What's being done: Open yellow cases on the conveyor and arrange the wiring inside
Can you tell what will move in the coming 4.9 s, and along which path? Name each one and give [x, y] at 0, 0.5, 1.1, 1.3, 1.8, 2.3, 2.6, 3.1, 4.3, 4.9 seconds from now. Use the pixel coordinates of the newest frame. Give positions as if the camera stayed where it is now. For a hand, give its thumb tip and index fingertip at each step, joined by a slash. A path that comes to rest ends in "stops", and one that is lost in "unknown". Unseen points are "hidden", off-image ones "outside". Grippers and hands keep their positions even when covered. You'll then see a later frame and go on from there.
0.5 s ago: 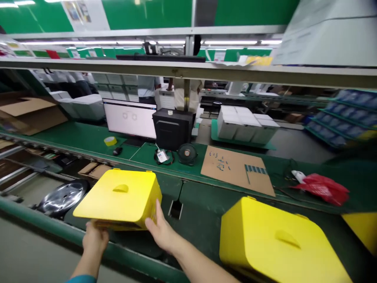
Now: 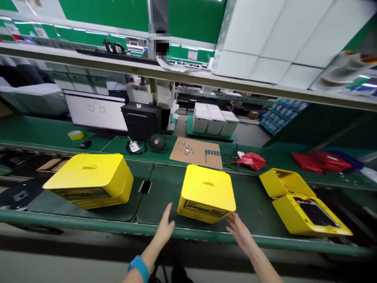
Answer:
yellow plastic case with hinged lid: [207, 193] [205, 198] [201, 197] [200, 199] [202, 197] [202, 192] [204, 192] [203, 184] [204, 197] [203, 184]
left hand: [171, 221]/[170, 204] [181, 230]/[177, 210] [179, 227]/[178, 211] [178, 229]/[180, 213] [174, 201]/[179, 200] [179, 198]/[183, 197] [179, 188]/[185, 191] [180, 170]/[189, 175] [183, 179]/[193, 187] [180, 154]/[192, 160]
right hand: [233, 215]/[226, 213] [235, 207]/[223, 203] [236, 202]/[220, 201] [236, 202]/[220, 203] [233, 199]/[219, 200] [233, 198]/[220, 198] [232, 193]/[221, 192] [233, 177]/[219, 178] [224, 186]/[216, 189] [229, 164]/[216, 167]

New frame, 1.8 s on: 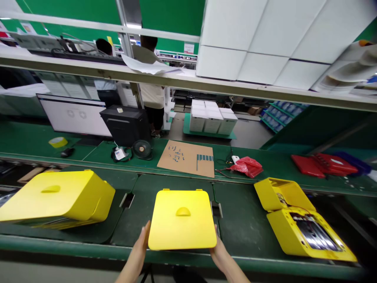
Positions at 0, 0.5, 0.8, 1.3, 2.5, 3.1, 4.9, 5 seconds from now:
yellow plastic case with hinged lid: [183, 220] [183, 215] [184, 215] [184, 206] [186, 219] [185, 204] [185, 213] [185, 213]
left hand: [148, 229]/[155, 225] [154, 225]/[159, 222] [153, 214]/[162, 214] [156, 191]/[168, 195] [158, 203]/[171, 210] [155, 174]/[171, 178] unknown
right hand: [216, 226]/[201, 225] [214, 226]/[202, 223] [214, 219]/[203, 215] [216, 200]/[201, 199] [207, 208]/[198, 212] [214, 183]/[199, 185] [174, 180]/[176, 180] [176, 190]/[179, 190]

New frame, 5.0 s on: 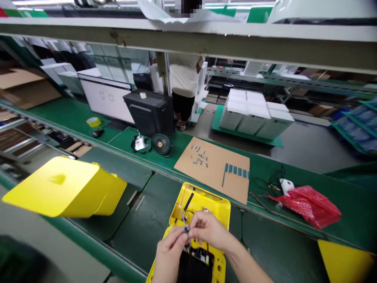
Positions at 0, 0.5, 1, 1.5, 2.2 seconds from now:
left hand: [186, 236]/[188, 232] [170, 248]/[171, 244] [170, 249]/[169, 240] [171, 244]/[171, 235] [172, 245]/[176, 240]
right hand: [188, 238]/[192, 233] [184, 226]/[185, 231] [184, 223]/[182, 221] [181, 240]/[178, 244] [178, 242]/[178, 249]

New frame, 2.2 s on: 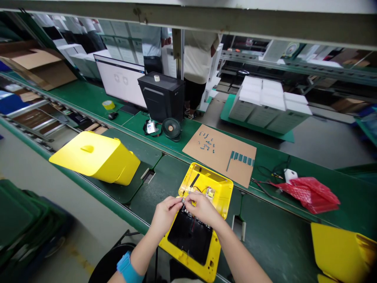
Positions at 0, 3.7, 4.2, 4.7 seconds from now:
yellow plastic case with hinged lid: [97, 158] [97, 158] [187, 220] [188, 218]
right hand: [187, 202]/[186, 207] [240, 232]/[227, 214] [227, 241]/[211, 236] [238, 247]/[215, 229]

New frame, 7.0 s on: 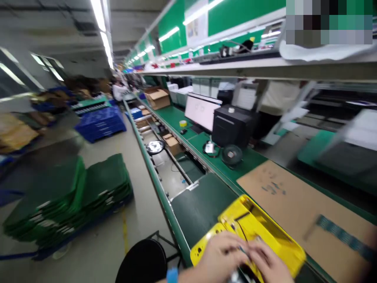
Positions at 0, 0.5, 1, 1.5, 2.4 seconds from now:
left hand: [246, 257]/[246, 249] [200, 236]/[200, 233] [215, 242]/[218, 241] [219, 243]/[223, 241] [220, 242]/[225, 244]
right hand: [243, 249]/[240, 242] [227, 242]/[220, 237] [225, 246]/[222, 249] [225, 246]/[223, 251] [224, 242]/[225, 250]

